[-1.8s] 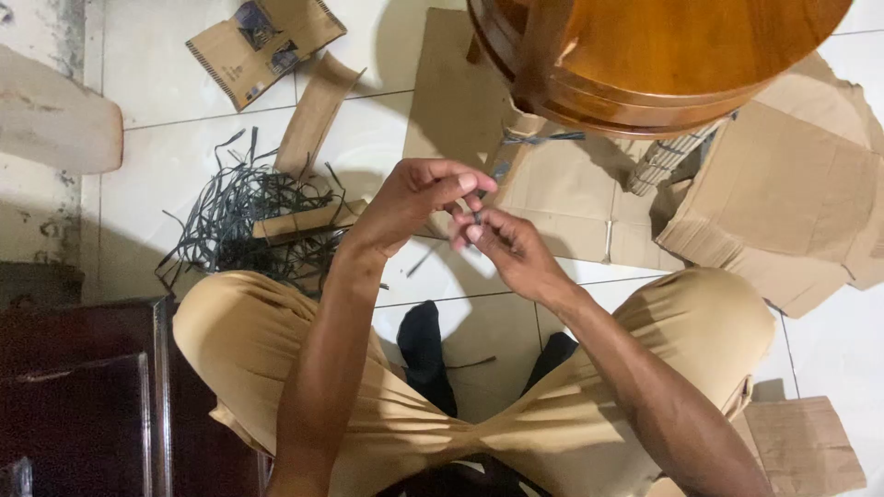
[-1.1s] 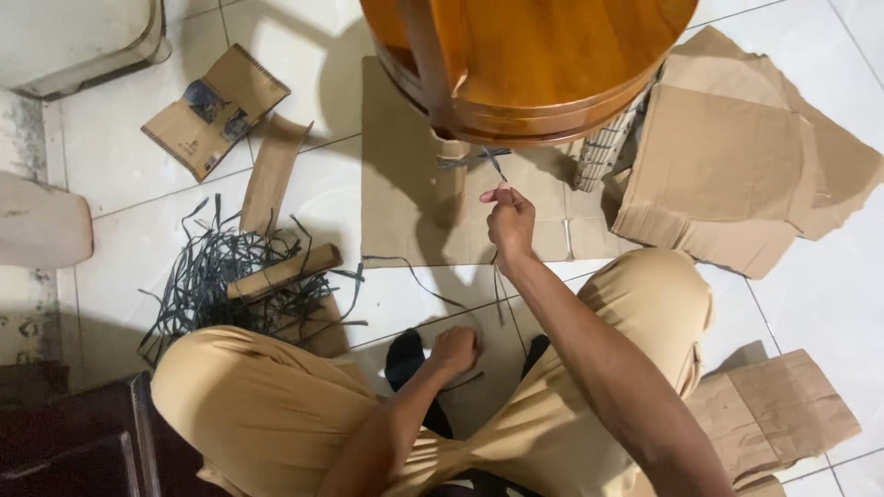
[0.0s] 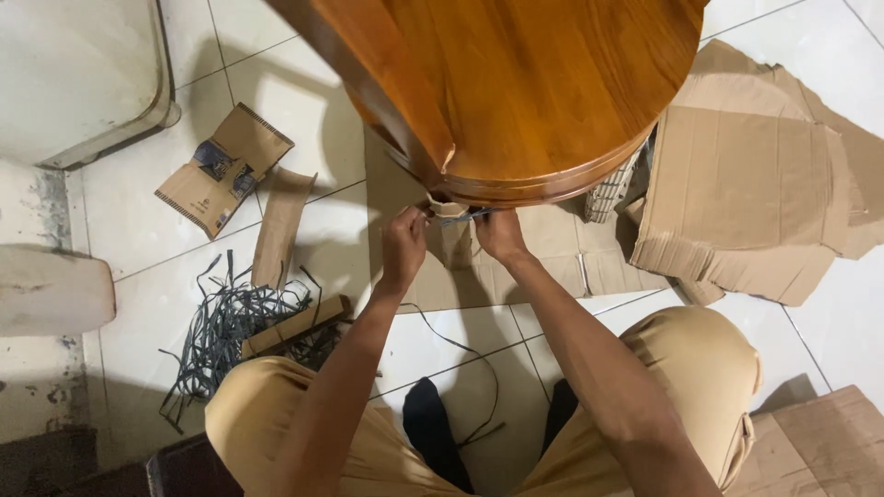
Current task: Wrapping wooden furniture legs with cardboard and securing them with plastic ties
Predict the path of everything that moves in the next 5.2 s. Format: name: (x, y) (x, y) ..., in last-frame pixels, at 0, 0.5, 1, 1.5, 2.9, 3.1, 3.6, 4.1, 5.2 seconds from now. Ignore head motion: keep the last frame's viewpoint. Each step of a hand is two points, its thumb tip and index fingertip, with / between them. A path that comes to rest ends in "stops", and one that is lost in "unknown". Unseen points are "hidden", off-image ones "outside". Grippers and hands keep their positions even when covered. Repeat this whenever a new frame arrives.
dark plastic tie: (463, 215) (428, 213) (467, 247) (441, 246) (446, 253) (447, 250) (449, 251) (443, 254) (441, 245)
left hand: (421, 217)/(428, 221) (371, 245)/(377, 234) (421, 253)/(424, 253) (454, 283)/(461, 275) (448, 265)/(448, 263) (440, 255)/(446, 246) (447, 249)/(450, 270) (440, 258)/(436, 259) (432, 246)/(425, 245)
right hand: (476, 213)/(474, 208) (486, 240)/(477, 227) (475, 251)/(462, 240) (458, 250)/(457, 248) (452, 259)/(440, 255) (451, 260)/(439, 257) (451, 260)/(441, 259) (444, 259)/(438, 256) (450, 249)/(448, 248)

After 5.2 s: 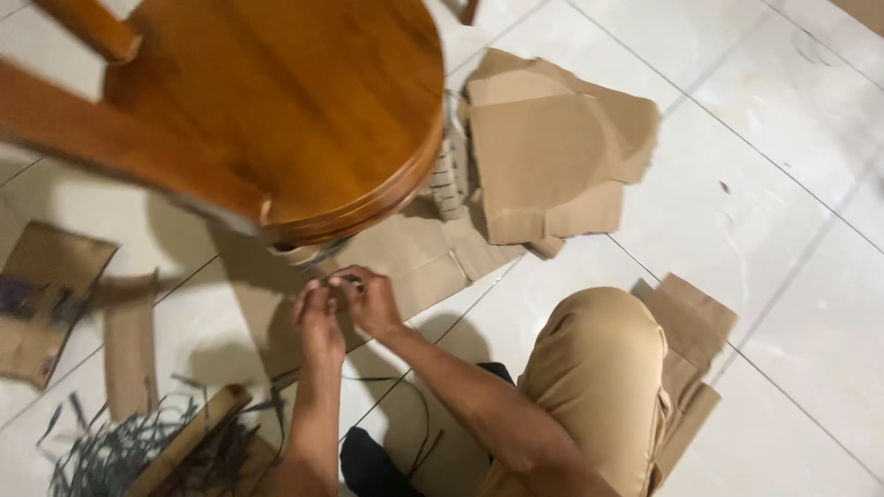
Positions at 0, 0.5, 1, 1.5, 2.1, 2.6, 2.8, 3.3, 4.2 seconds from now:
dark plastic tie: (329, 280) (324, 266) (333, 267) (323, 265) (324, 258) (316, 263) (312, 272) (304, 286) (315, 274)
left hand: (322, 285)/(315, 287) (278, 291)/(279, 293) (269, 297)/(276, 297) (286, 301)/(297, 292) (331, 272)/(323, 278) (322, 271)/(323, 275) (321, 273)/(326, 275) (317, 270)/(324, 273) (323, 273)/(318, 271)
right hand: (336, 281)/(333, 281) (359, 255)/(350, 266) (360, 254)/(350, 257) (342, 260)/(347, 250) (376, 226)/(369, 234) (344, 268)/(337, 251) (340, 269)/(338, 274) (323, 292)/(322, 296) (327, 274)/(324, 281)

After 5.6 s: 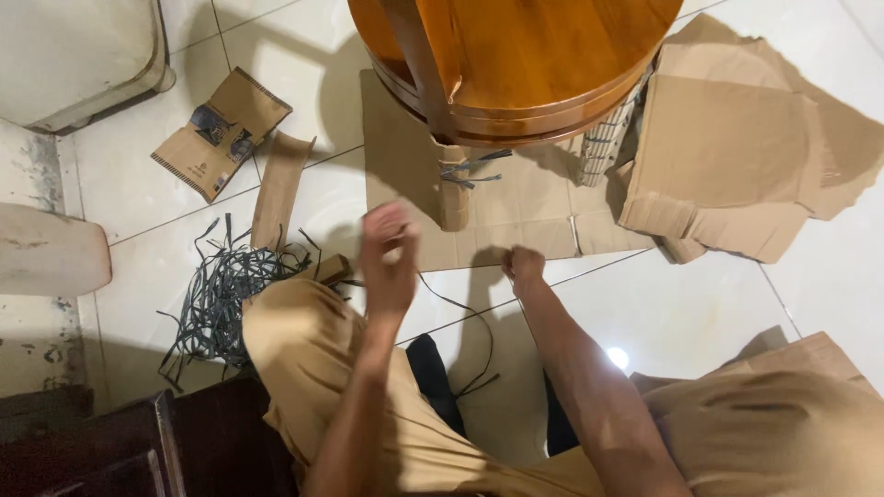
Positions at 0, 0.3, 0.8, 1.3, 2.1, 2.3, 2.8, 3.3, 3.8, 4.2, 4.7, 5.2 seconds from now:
dark plastic tie: (373, 286) (373, 286) (373, 286) (373, 286) (373, 286) (373, 286) (373, 286) (368, 297) (371, 259) (414, 249) (505, 209) (465, 194)
left hand: (414, 225)/(398, 209) (335, 386)/(302, 365) (293, 454)/(208, 439) (387, 303)/(377, 275) (414, 166)/(410, 145) (383, 195)/(387, 186) (426, 315)/(417, 304) (392, 312)/(385, 314) (364, 250)/(364, 240) (401, 239)/(396, 231) (426, 198)/(425, 181) (426, 189)/(431, 193)
right hand: (515, 247)/(512, 249) (515, 179)/(510, 181) (486, 188)/(483, 185) (460, 161)/(458, 163) (606, 175)/(613, 159) (544, 235)/(539, 218) (441, 275)/(433, 261) (438, 272)/(438, 258) (447, 264)/(444, 248) (432, 255)/(426, 260) (502, 204)/(498, 200) (490, 193)/(483, 192)

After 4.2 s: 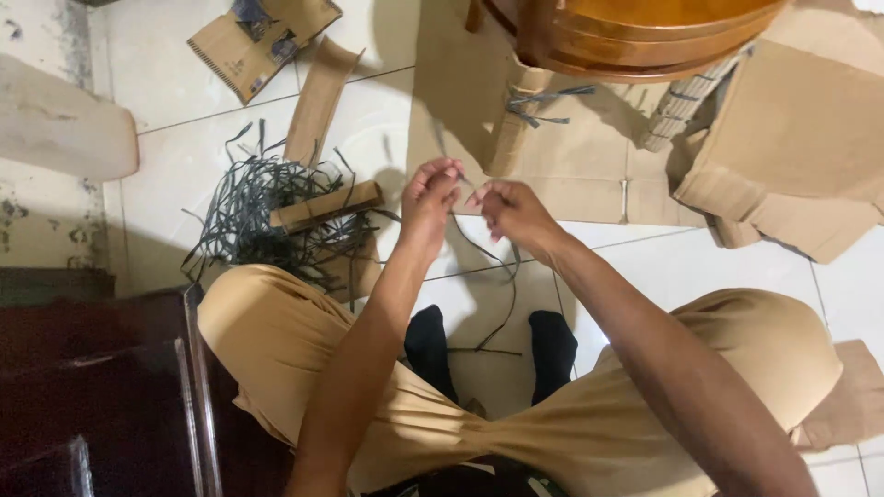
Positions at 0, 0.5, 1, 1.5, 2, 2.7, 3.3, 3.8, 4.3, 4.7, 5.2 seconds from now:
dark plastic tie: (467, 185) (557, 159) (528, 129) (502, 138) (504, 161) (507, 152) (503, 155) (504, 161) (503, 154) (508, 144) (509, 141)
left hand: (452, 173)/(448, 164) (480, 134)/(482, 116) (481, 125)/(486, 130) (472, 168)/(474, 170) (493, 194)/(493, 197) (490, 147)/(497, 143) (489, 160)/(488, 162) (492, 160)/(485, 178) (496, 161)/(495, 174) (453, 145)/(466, 146) (446, 130)/(452, 137)
right hand: (485, 195)/(476, 200) (552, 159)/(548, 153) (547, 142)/(541, 139) (521, 172)/(511, 159) (506, 172)/(501, 164) (507, 166)/(498, 169) (505, 165)/(505, 173) (506, 167)/(502, 169) (508, 177)/(500, 168) (553, 153)/(540, 152) (569, 137)/(557, 137)

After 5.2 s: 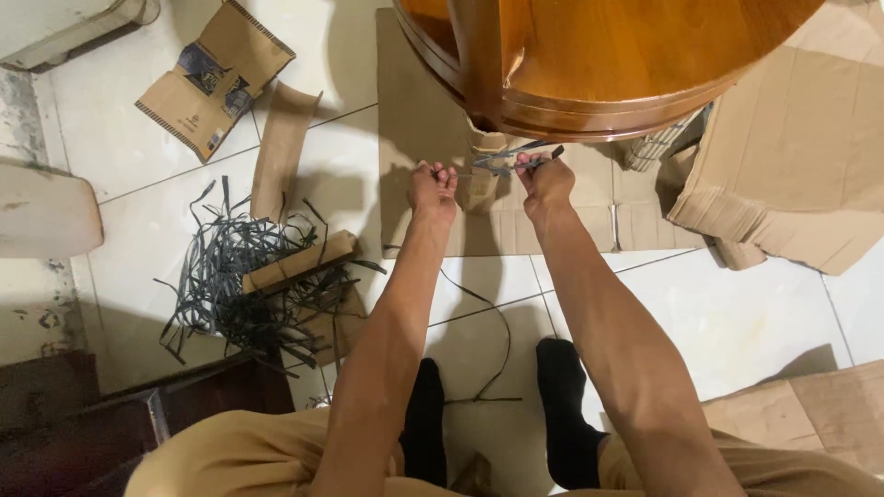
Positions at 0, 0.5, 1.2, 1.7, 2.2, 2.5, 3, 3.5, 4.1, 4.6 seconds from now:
left hand: (421, 161)/(428, 169) (477, 181)/(469, 176) (477, 182)/(472, 183) (473, 182)/(473, 186) (480, 182)/(477, 184) (483, 179)/(480, 184) (484, 182)/(481, 185) (479, 188)/(476, 183) (477, 190)/(481, 186) (466, 184)/(466, 180)
right hand: (551, 156)/(538, 158) (547, 149)/(537, 151) (554, 176)/(573, 176) (497, 184)/(497, 188) (478, 204)/(474, 208) (494, 192)/(489, 195) (499, 188)/(492, 190) (496, 178)/(487, 186) (496, 181)/(489, 189) (530, 181)/(528, 180)

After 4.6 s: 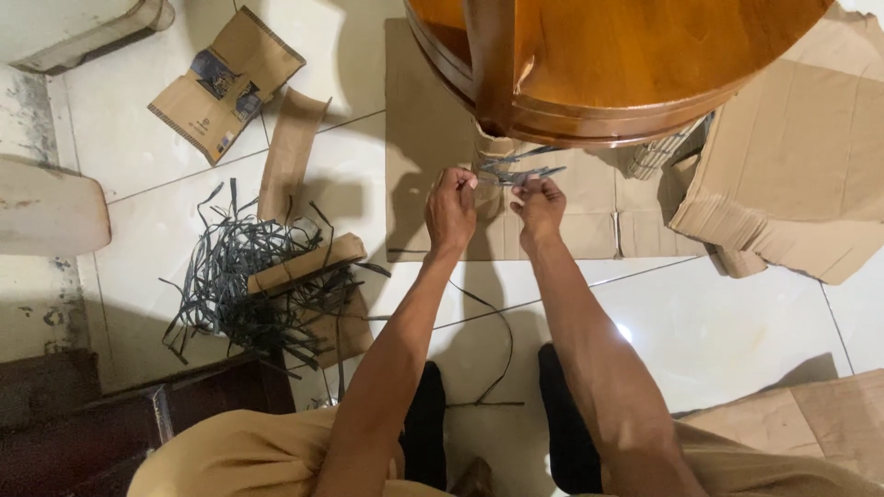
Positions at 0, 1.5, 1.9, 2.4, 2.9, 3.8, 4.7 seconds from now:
long dark plastic tie: (497, 313) (591, 226) (503, 212) (480, 202) (478, 224) (486, 225) (475, 237)
left hand: (471, 183)/(472, 179) (440, 222)/(441, 221) (476, 176)/(479, 146) (461, 188)/(463, 187) (472, 211)/(471, 211) (482, 216)/(482, 216) (471, 210)/(468, 210)
right hand: (534, 181)/(532, 180) (604, 231)/(602, 228) (513, 196)/(507, 189) (520, 196)/(512, 198) (483, 222)/(477, 226) (498, 224)/(490, 227) (491, 246)/(479, 255)

